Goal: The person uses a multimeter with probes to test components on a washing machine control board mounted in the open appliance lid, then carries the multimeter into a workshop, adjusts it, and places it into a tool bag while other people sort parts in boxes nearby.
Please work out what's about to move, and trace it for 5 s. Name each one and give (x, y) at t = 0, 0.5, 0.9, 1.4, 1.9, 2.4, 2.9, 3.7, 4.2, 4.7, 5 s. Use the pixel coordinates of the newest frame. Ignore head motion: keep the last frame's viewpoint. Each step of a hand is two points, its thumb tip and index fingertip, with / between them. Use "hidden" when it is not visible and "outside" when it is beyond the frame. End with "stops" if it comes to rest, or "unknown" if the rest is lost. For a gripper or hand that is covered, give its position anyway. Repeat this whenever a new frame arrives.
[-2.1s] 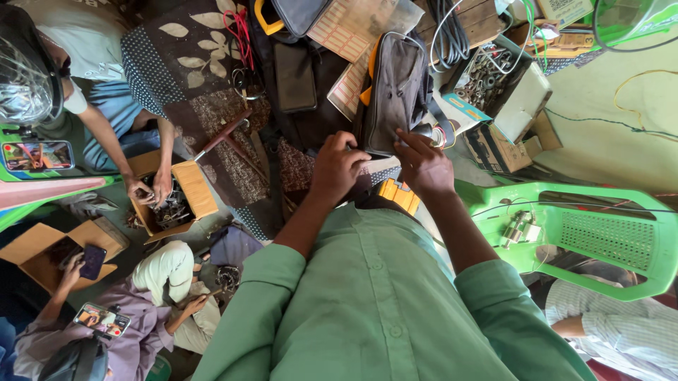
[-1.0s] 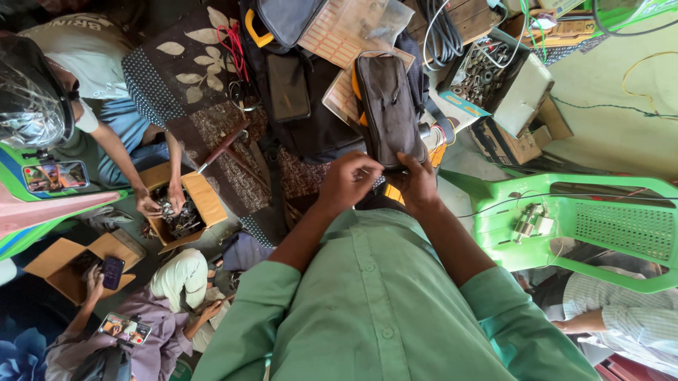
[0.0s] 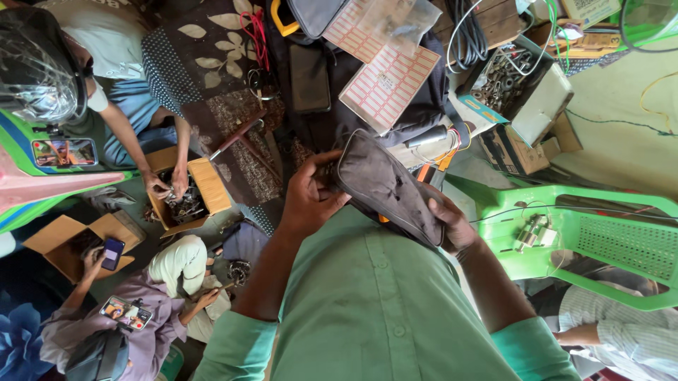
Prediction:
dark brown zippered pouch: (389, 188) (378, 199) (359, 205) (339, 210) (322, 197) (290, 187) (304, 212) (332, 194) (337, 194) (338, 192) (349, 200)
left hand: (349, 193)/(341, 155) (326, 195)/(323, 178) (301, 211)/(295, 207) (294, 247)/(286, 246) (320, 230)/(311, 230) (359, 235)/(354, 227) (317, 235)/(319, 223) (329, 218)/(320, 207) (330, 219)/(322, 209) (332, 222)/(325, 213) (337, 226)/(331, 215)
right hand: (430, 205)/(411, 182) (414, 211)/(398, 191) (400, 211)/(390, 193) (382, 201)/(369, 190) (366, 188)/(355, 177) (341, 183)/(327, 172) (361, 184)/(344, 181) (349, 210)/(359, 200) (360, 207)/(362, 198) (363, 207)/(362, 198) (379, 199)/(380, 193)

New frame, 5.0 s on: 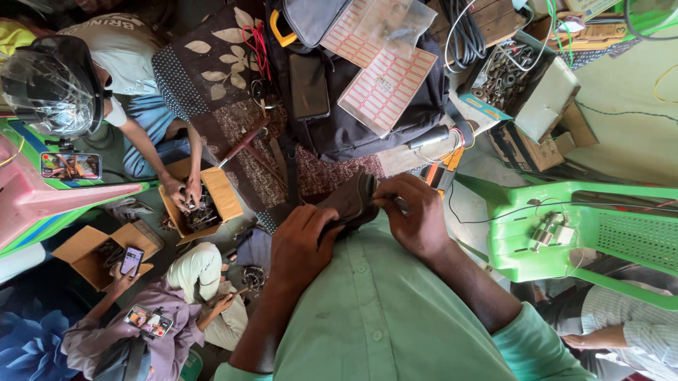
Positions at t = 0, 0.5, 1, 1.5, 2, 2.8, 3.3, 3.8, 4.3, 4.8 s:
dark brown zippered pouch: (350, 201) (351, 205) (364, 188) (371, 202) (377, 184) (395, 75) (391, 93) (396, 106) stops
left hand: (339, 228)/(333, 216) (340, 230)/(333, 213) (370, 221)/(351, 212) (374, 241)/(360, 229) (376, 226)/(367, 213) (295, 239)/(291, 233) (266, 275)/(260, 270) (255, 312)/(256, 306) (244, 244)/(239, 244) (316, 248)/(277, 219)
right hand: (380, 200)/(381, 194) (375, 201)/(376, 193) (377, 214)/(372, 208) (404, 178)/(407, 173) (395, 203)/(383, 164) (393, 131)/(402, 126) (373, 155)/(380, 139) (372, 186)/(391, 152) (385, 315)/(387, 291) (401, 273)/(403, 256)

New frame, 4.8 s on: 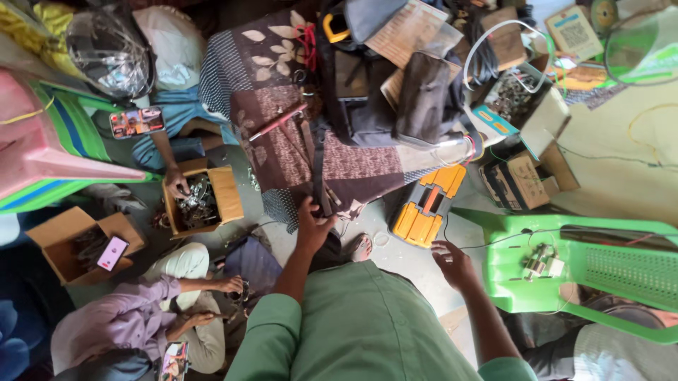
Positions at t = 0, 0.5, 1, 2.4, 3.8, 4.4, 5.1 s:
gray-black zippered meter case: (371, 15) (371, 15) (371, 15) (371, 15) (378, 50) (355, 166) (339, 165)
yellow and black clamp meter: (336, 28) (336, 28) (336, 28) (336, 28) (325, 66) (346, 168) (342, 167)
left hand: (349, 201)/(313, 172) (347, 203)/(325, 197) (329, 202)/(331, 198) (348, 94)/(348, 87) (336, 64)/(326, 51) (335, 183)/(328, 167) (325, 187)/(316, 164)
right hand: (422, 245)/(423, 231) (438, 353)/(437, 339) (434, 313)/(435, 299) (402, 279)/(405, 266) (456, 165)/(458, 143) (368, 172)/(339, 134) (350, 172)/(327, 142)

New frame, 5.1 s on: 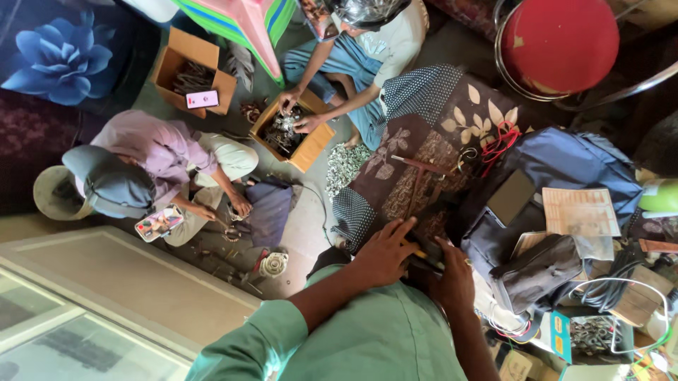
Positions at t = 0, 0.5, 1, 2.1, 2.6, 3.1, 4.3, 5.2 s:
gray-black zippered meter case: (424, 254) (415, 256) (421, 266) (434, 258) (433, 257) (436, 260) (424, 249) (440, 254)
yellow and black clamp meter: (421, 252) hidden hidden (399, 261) (396, 254) (413, 265) stops
red and black probe leads: (499, 146) (499, 146) (499, 146) (499, 146) (509, 143) (517, 154) (448, 262) (415, 257)
left hand: (405, 266)/(418, 245) (409, 273)/(406, 236) (408, 281)/(408, 254) (404, 276)/(398, 250) (403, 274)/(397, 249) (409, 271)/(401, 240) (411, 272)/(411, 228) (410, 266)/(414, 227)
right hand: (428, 271)/(440, 238) (427, 284)/(436, 248) (436, 295)/(430, 272) (496, 148)/(475, 131) (497, 149)/(490, 139) (524, 154)/(525, 139) (448, 261)/(436, 252) (423, 267)/(420, 242)

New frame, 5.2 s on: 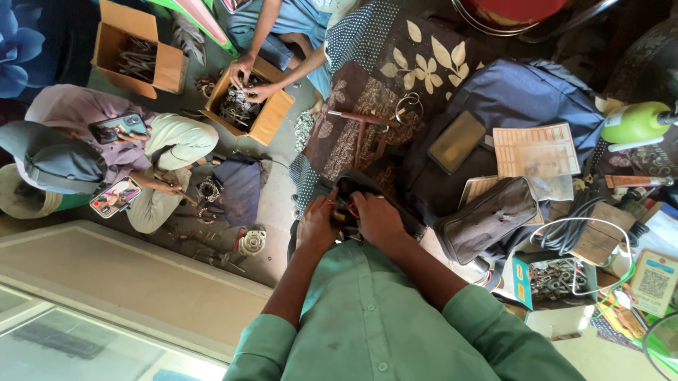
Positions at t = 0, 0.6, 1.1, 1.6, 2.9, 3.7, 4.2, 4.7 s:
gray-black zippered meter case: (371, 201) (380, 198) (382, 202) (384, 211) (382, 220) (378, 209) (364, 199) (367, 206)
yellow and black clamp meter: (343, 215) (351, 216) (356, 215) (351, 217) (364, 224) (365, 204) (353, 193) (359, 197)
red and black probe leads: (354, 210) (364, 205) hidden hidden hidden hidden hidden (363, 222)
left hand: (340, 217)/(340, 175) (342, 220)/(352, 176) (349, 225)/(352, 186) (339, 223)/(347, 201) (331, 213)/(346, 199) (358, 197)/(343, 152) (361, 255)/(340, 225) (353, 259)/(343, 242)
right hand: (355, 217)/(349, 191) (360, 214)/(371, 201) (373, 217)/(375, 214) (366, 224)/(363, 206) (420, 268)/(424, 254) (396, 264)/(404, 265) (357, 253)/(365, 250) (349, 256)/(358, 253)

